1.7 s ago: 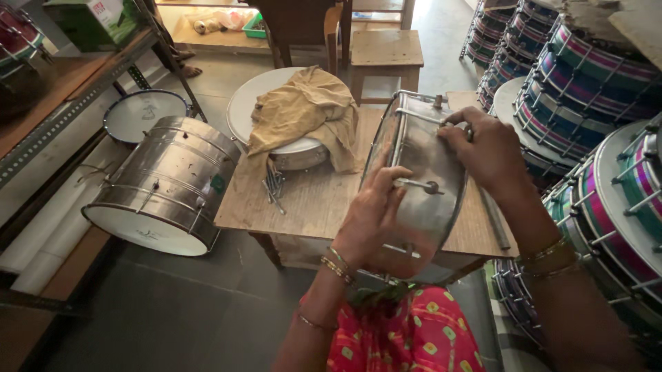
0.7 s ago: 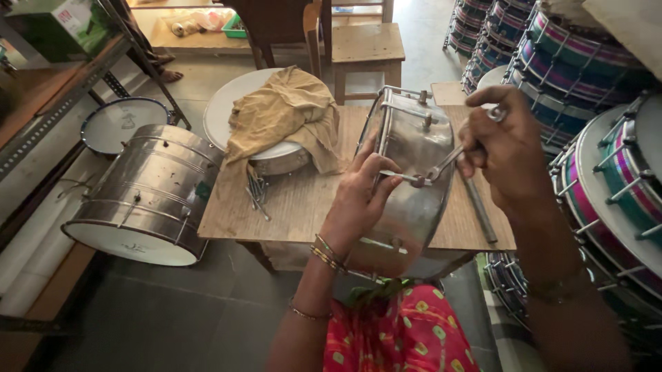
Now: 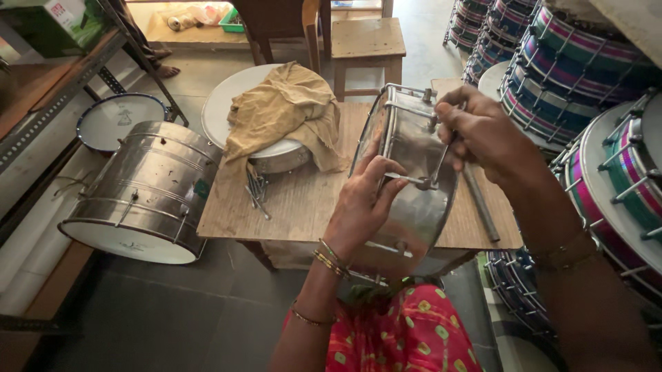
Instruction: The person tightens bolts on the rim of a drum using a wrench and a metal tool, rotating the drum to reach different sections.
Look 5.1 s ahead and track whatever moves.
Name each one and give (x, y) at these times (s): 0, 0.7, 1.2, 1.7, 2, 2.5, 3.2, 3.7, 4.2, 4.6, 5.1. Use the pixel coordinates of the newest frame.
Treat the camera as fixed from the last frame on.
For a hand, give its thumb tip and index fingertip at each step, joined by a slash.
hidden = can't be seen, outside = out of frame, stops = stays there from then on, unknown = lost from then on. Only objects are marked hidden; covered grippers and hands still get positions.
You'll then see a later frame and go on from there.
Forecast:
shallow steel drum with patterned head: (405, 184) (386, 176) (393, 185) (391, 178) (396, 180) (401, 178) (391, 173) (395, 174) (392, 172) stops
small steel wrench: (448, 146) (443, 175) (428, 143) (450, 169) (448, 129) (441, 124) (501, 177) (432, 159) (434, 157) (433, 160) (428, 162)
left hand: (405, 180)/(399, 170) (374, 159)/(367, 153) (386, 174)/(380, 168) (382, 160)/(377, 151) (388, 164)/(382, 155) (393, 166)/(390, 159) (378, 149)/(351, 132) (382, 150)/(356, 146) (380, 149)/(355, 146) (376, 147)/(352, 146) (376, 148)/(352, 151)
right hand: (443, 104)/(440, 109) (445, 182)/(447, 186) (425, 102)/(421, 104) (451, 178)/(452, 184) (459, 93)/(457, 82) (439, 85)/(431, 83) (494, 170)/(484, 169) (414, 159)/(421, 147) stops

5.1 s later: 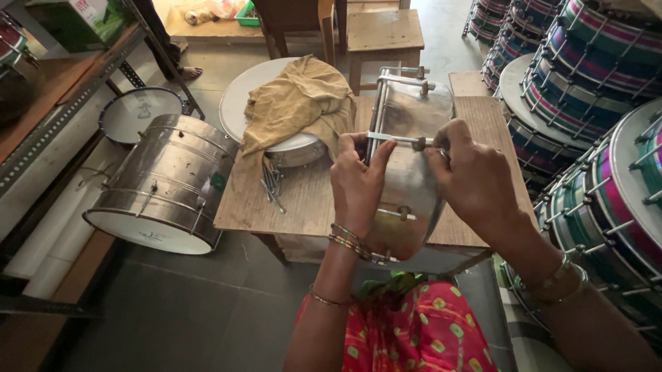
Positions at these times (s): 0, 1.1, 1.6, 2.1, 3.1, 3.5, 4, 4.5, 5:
shallow steel drum with patterned head: (405, 165) (421, 172) (423, 172) (406, 163) (416, 185) (414, 175) (410, 173) (412, 174) (404, 167)
small steel wrench: (445, 155) hidden (478, 173) (431, 227) (461, 210) (519, 144) (459, 130) (468, 124) (473, 131)
left hand: (392, 141)/(367, 144) (409, 153)/(385, 149) (412, 148)/(388, 147) (386, 142)/(362, 131) (401, 193)/(393, 184) (403, 167)/(397, 159) (403, 165)/(396, 156) (411, 161)/(397, 154) (401, 147)/(385, 139)
right hand: (427, 152)/(440, 136) (450, 104)/(457, 98) (446, 167)/(455, 142) (410, 215)/(407, 194) (439, 202)/(439, 180) (522, 117)/(527, 106) (459, 96)/(459, 91) (454, 118)/(461, 108) (486, 128)/(492, 120)

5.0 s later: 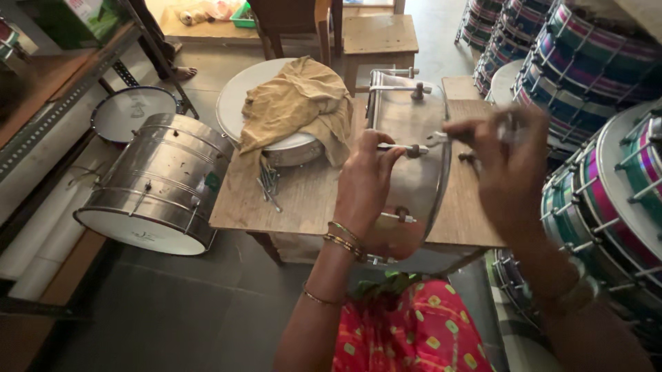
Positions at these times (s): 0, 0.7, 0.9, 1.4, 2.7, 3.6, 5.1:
shallow steel drum with patterned head: (403, 167) (408, 165) (409, 163) (388, 161) (404, 164) (413, 166) (401, 161)
small steel wrench: (471, 132) (446, 107) (444, 110) (469, 112) (464, 148) (456, 103) (475, 124)
left hand: (401, 148)/(385, 140) (405, 149)/(389, 141) (403, 146)/(388, 139) (372, 132)/(341, 111) (395, 135)/(380, 150) (401, 140)/(379, 139) (387, 127)/(372, 142)
right hand: (483, 129)/(489, 122) (444, 85)/(437, 74) (444, 92)/(438, 79) (473, 107)/(480, 95) (444, 135)/(454, 129) (461, 85)/(461, 61) (474, 122)/(474, 109)

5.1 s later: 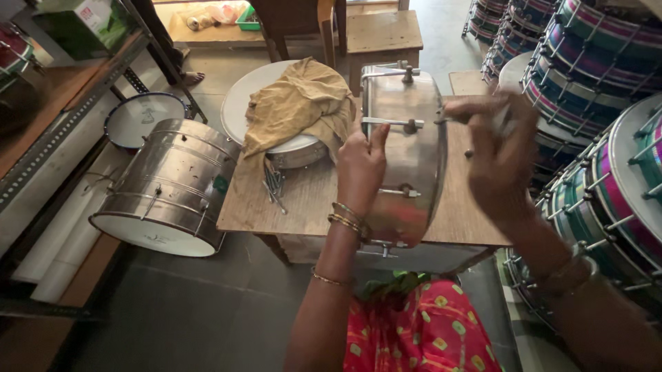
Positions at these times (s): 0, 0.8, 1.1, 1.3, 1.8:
shallow steel drum with patterned head: (402, 158) (397, 157) (404, 156) (414, 145) (435, 158)
small steel wrench: (474, 120) (456, 169) (449, 186) (444, 163) (502, 160)
left hand: (386, 124)/(372, 141) (382, 125)/(368, 128) (389, 127)/(364, 114) (392, 177)/(383, 150) (436, 189)/(451, 145)
right hand: (473, 117)/(472, 104) (414, 167)/(410, 162) (431, 171)/(435, 161) (432, 155)/(435, 148) (492, 151)/(491, 145)

